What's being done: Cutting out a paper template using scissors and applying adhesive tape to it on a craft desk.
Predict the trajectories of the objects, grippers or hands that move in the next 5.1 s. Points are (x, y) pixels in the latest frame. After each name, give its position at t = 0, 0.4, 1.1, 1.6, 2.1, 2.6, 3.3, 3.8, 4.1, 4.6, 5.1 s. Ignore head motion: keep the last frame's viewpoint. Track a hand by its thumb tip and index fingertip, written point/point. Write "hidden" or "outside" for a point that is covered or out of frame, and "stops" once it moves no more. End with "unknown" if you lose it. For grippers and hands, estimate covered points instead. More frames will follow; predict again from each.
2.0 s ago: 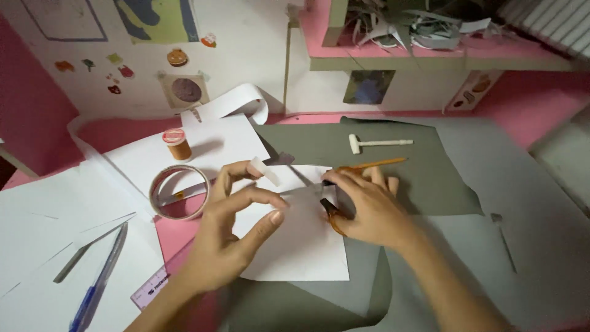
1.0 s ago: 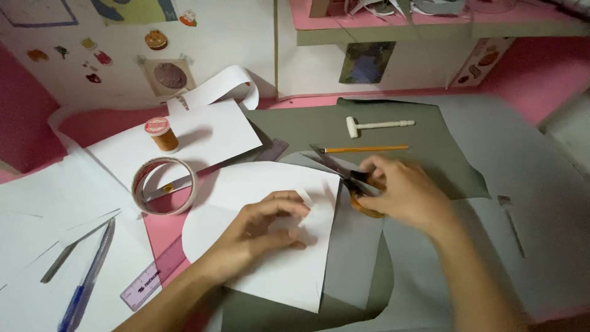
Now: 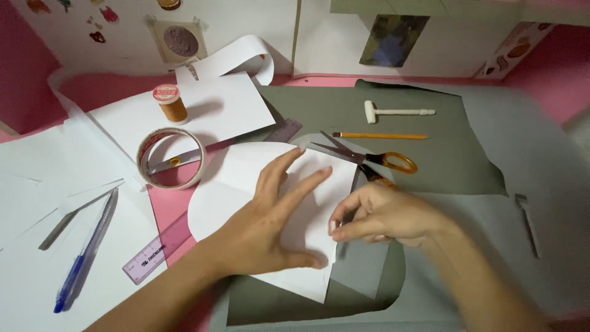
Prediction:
curved white paper template: (275, 217) (275, 217) (275, 217) (275, 217) (275, 217) (275, 217) (275, 217) (275, 217) (275, 217) (264, 221) (248, 226)
small white tape strip: (303, 148) (299, 146) (303, 147) (304, 147) (303, 148) (307, 152) (310, 158) (314, 161) (312, 159) (316, 196) (290, 195)
left hand: (324, 267)/(327, 170) (321, 267)/(325, 165) (322, 265)/(325, 168) (322, 266)/(326, 167) (321, 266)/(325, 168) (324, 267)/(327, 167) (323, 268)/(330, 169) (323, 268)/(331, 170) (321, 274)/(329, 168) (296, 290)/(322, 172) (281, 194)/(293, 145)
right hand: (331, 240)/(335, 236) (332, 239)/(338, 237) (329, 248)/(338, 235) (329, 250)/(340, 238) (330, 253)/(342, 239) (329, 235)/(339, 237) (329, 236)/(340, 235) (334, 225)/(365, 203) (326, 247)/(354, 211) (353, 195)/(354, 179) (334, 225)/(331, 221)

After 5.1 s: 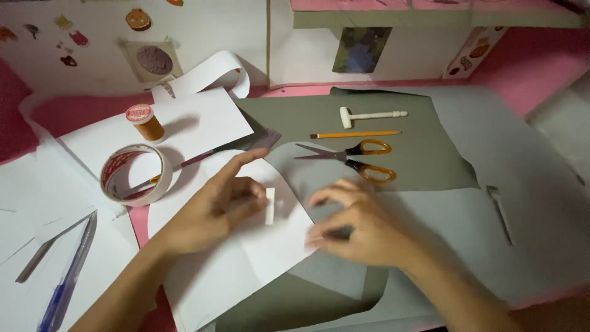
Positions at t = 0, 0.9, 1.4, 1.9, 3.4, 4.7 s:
orange-handled scissors: (342, 156) (335, 154) (323, 187) (291, 205) (294, 204) (297, 197)
small white tape strip: (270, 206) (243, 170) (241, 163) (246, 164) (246, 167) (248, 159)
left hand: (261, 206)/(269, 157) (236, 165)/(235, 158) (228, 165)/(205, 136) (235, 170)/(211, 149) (233, 168)/(199, 163) (254, 187)/(257, 182)
right hand: (316, 231)/(313, 228) (360, 173)/(385, 167) (337, 216)/(329, 182) (301, 257)/(291, 201) (307, 236)/(293, 201) (317, 220)/(306, 190)

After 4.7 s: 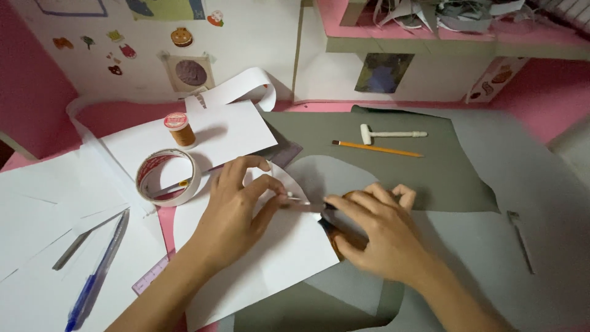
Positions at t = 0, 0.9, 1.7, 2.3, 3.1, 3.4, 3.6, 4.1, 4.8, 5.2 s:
orange-handled scissors: (319, 210) (357, 187) stops
small white tape strip: (276, 171) (310, 196) (294, 184) (297, 185) (316, 209) (316, 211) (316, 211) (315, 211) (314, 212) (304, 206)
small white tape strip: (295, 200) (323, 232) (320, 225) (316, 220) (331, 254) (331, 255) (330, 253) (330, 253) stops
left hand: (280, 198)/(283, 193) (318, 226)/(311, 219) (317, 220)/(314, 219) (319, 226)/(315, 227) (338, 261)/(329, 264) (336, 259)/(329, 260) (333, 255)/(327, 259) (332, 252)/(327, 257) (331, 251)/(327, 258) (324, 242)/(322, 239)
right hand: (337, 233)/(328, 204) (338, 222)/(333, 239) (336, 226)/(342, 251) (339, 218)/(326, 218) (336, 261)/(350, 255) (338, 256)/(351, 256) (341, 255)/(352, 256) (338, 250)/(347, 265) (335, 267)/(354, 248) (333, 268)/(355, 247)

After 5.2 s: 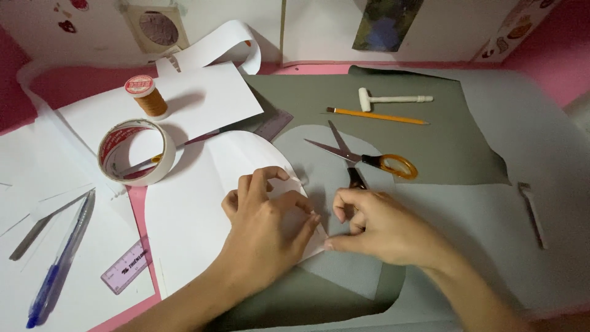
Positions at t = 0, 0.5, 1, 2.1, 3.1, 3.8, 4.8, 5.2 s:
small white tape strip: (292, 181) (294, 182) (292, 178) (269, 157) (314, 219) stops
left hand: (315, 220)/(313, 217) (313, 215)/(313, 213) (311, 215)/(309, 209) (277, 185)/(278, 132) (314, 217)/(308, 191) (309, 217)/(304, 192) (306, 218)/(304, 194) (300, 190)/(298, 177)
right hand: (325, 248)/(349, 226) (327, 248)/(346, 222) (326, 248)/(348, 224) (325, 250)/(341, 226) (321, 246)/(339, 228) (315, 231)/(341, 233) (315, 236)/(341, 230) (311, 236)/(346, 228)

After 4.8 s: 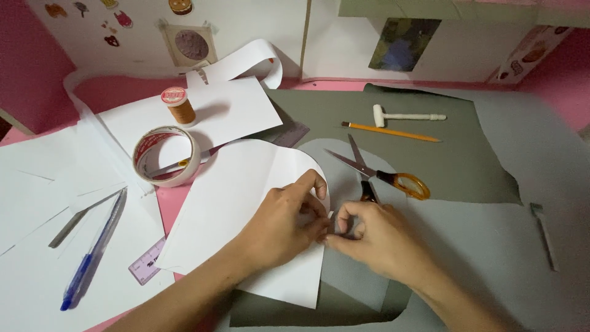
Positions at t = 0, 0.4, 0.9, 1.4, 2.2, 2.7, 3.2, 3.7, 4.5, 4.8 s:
orange-handled scissors: (368, 172) (368, 172) (369, 175) (381, 181) (398, 138) (369, 143) (361, 149) (362, 157) (363, 145) (363, 146)
roll of white tape: (166, 157) (166, 157) (172, 147) (280, 143) (292, 160) (316, 186) (330, 198) (336, 181) (323, 173) (314, 181)
left hand: (320, 225)/(319, 202) (315, 198)/(314, 186) (194, 175)/(181, 165) (266, 151)/(270, 170) (280, 180)/(280, 199) (289, 210)/(305, 212) (323, 216)/(347, 195) (323, 218)/(339, 197) (294, 185)/(314, 172) (275, 170)/(289, 152)
right hand: (327, 243)/(352, 239) (323, 243)/(357, 238) (394, 193)/(390, 161) (404, 206)/(396, 172) (382, 159)/(397, 145) (353, 180)/(367, 138) (340, 172)/(363, 138) (352, 159)/(345, 167) (344, 175)/(358, 133) (343, 187)/(351, 150)

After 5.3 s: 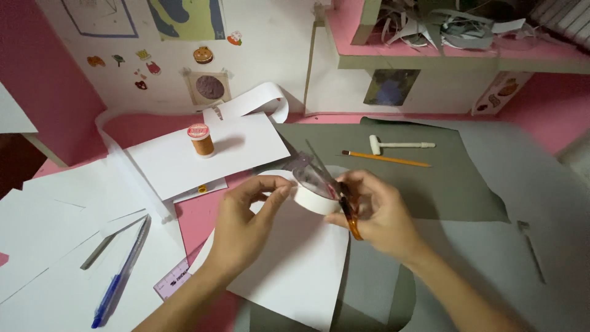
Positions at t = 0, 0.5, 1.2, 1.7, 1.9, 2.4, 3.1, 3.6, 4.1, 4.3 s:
orange-handled scissors: (339, 189) (357, 183) (347, 188) (337, 195) (334, 215) (338, 213) (338, 208) (345, 188) (343, 187) (366, 182)
roll of white tape: (316, 189) (330, 166) (338, 161) (328, 176) (321, 202) (331, 201) (334, 196) (308, 198) (298, 199) (275, 191)
left hand: (287, 189)/(293, 186) (315, 220)/(316, 214) (313, 218)/(302, 198) (313, 228)/(310, 226) (323, 258)/(318, 256) (330, 254)/(326, 255) (341, 255)/(336, 250) (326, 225)/(309, 166) (314, 219)/(305, 178) (291, 206)/(281, 170)
right hand: (326, 221)/(338, 184) (337, 202)/(357, 175) (336, 200)/(358, 174) (340, 210)/(341, 181) (341, 233)/(333, 202) (349, 235)/(339, 204) (346, 226)/(341, 199) (328, 203)/(331, 190) (328, 207)/(332, 185) (358, 211)/(361, 177)

